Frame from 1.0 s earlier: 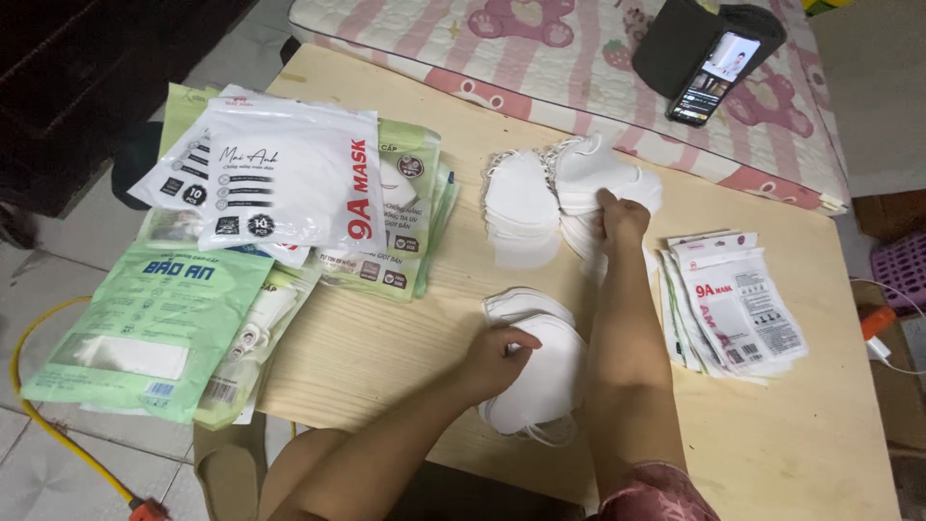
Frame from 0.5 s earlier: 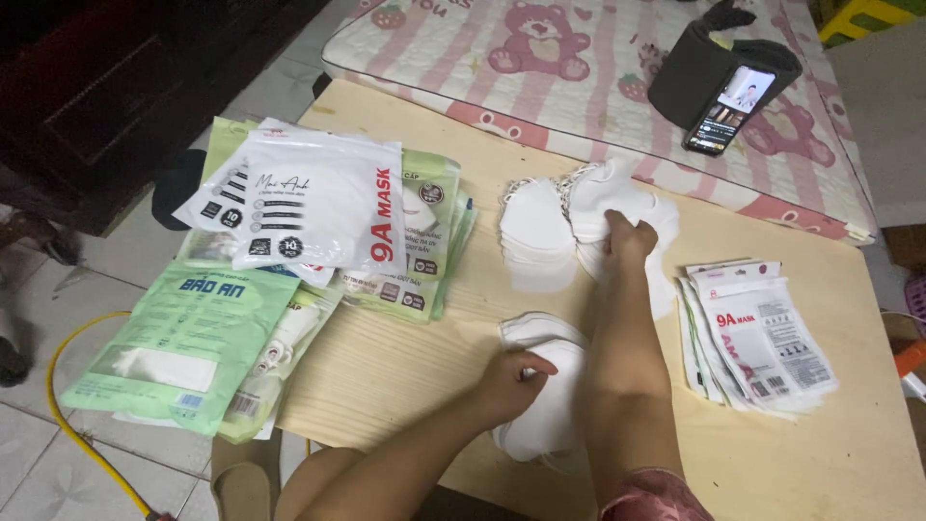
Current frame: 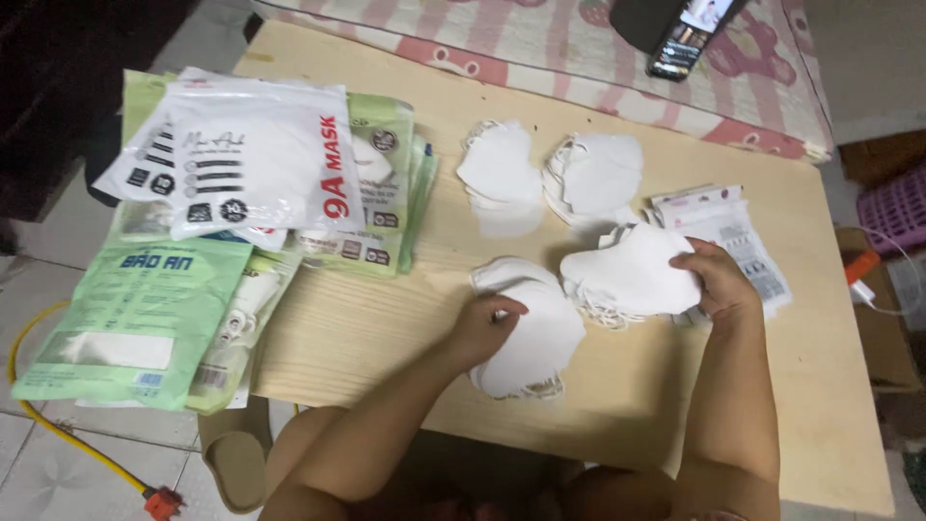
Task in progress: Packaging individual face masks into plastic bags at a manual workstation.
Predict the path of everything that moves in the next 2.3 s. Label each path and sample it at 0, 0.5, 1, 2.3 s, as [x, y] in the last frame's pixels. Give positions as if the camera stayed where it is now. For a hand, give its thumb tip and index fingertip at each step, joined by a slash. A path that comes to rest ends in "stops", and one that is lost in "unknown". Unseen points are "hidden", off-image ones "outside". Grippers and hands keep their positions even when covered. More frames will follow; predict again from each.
stack of white face masks: [629, 275] [654, 288] [611, 330] [615, 335]
left hand: [514, 315]/[527, 309] [512, 313]/[522, 311] [513, 314]/[527, 307] [517, 301]/[503, 317]
right hand: [671, 264]/[666, 243] [702, 280]/[696, 239] [604, 308]/[609, 272] [598, 287]/[609, 268]

